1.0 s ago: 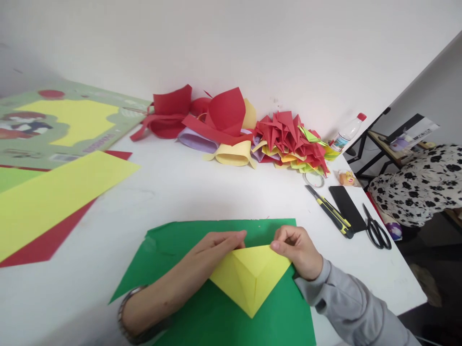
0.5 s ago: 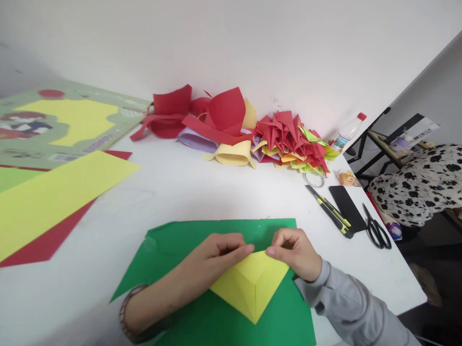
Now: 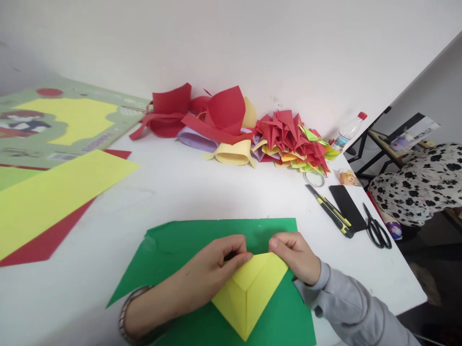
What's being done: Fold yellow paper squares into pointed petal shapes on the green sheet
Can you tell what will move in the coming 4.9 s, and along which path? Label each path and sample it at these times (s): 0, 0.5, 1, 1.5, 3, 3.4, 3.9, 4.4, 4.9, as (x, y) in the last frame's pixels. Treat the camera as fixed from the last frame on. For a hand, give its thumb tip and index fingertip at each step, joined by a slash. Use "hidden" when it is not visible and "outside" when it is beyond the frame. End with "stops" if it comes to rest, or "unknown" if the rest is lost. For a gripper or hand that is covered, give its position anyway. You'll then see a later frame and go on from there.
folded yellow paper square: (248, 290) (254, 293) (261, 270) (256, 271) (248, 238) (248, 238) (252, 246) (252, 248) (254, 250)
left hand: (254, 251)/(234, 267) (256, 252)/(230, 265) (255, 255)/(251, 251) (254, 236)/(232, 257) (243, 235)/(235, 234) (225, 237)/(240, 216) (235, 237)/(246, 241) (232, 238)/(253, 219) (236, 238)/(254, 226)
right hand: (269, 239)/(276, 261) (269, 241)/(279, 260) (273, 241)/(276, 253) (268, 242)/(275, 259) (264, 218)/(266, 236) (267, 222)/(262, 216) (271, 241)/(266, 247) (268, 239)/(265, 215) (262, 226)/(261, 228)

